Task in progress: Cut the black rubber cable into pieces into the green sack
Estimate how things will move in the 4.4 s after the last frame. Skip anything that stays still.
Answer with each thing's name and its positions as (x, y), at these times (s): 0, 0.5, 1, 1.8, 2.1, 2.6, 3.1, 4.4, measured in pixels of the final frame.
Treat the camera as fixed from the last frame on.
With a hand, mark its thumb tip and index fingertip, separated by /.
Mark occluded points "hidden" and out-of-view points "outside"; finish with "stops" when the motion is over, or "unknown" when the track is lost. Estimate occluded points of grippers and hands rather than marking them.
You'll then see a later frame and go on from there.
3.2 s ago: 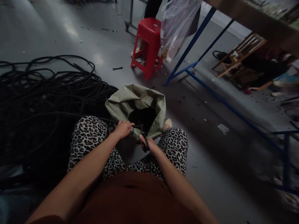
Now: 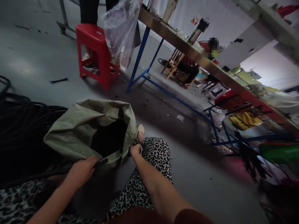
black-handled scissors: (135, 144) (144, 128) (139, 141) (122, 165) (118, 169) (116, 169) (117, 170) (118, 165)
black rubber cable: (100, 163) (71, 156) (84, 154) (101, 153) (102, 154) (105, 158) (104, 162) (105, 158)
green woven sack: (94, 133) (87, 126) (97, 140) (98, 147) stops
left hand: (91, 168)/(97, 164) (71, 157)/(80, 151) unknown
right hand: (129, 145)/(129, 146) (139, 131)/(138, 130) (137, 146)/(138, 145) (117, 169)/(119, 175) (113, 171)/(115, 178) (110, 171)/(114, 179) (110, 170)/(113, 180) (111, 167)/(116, 175)

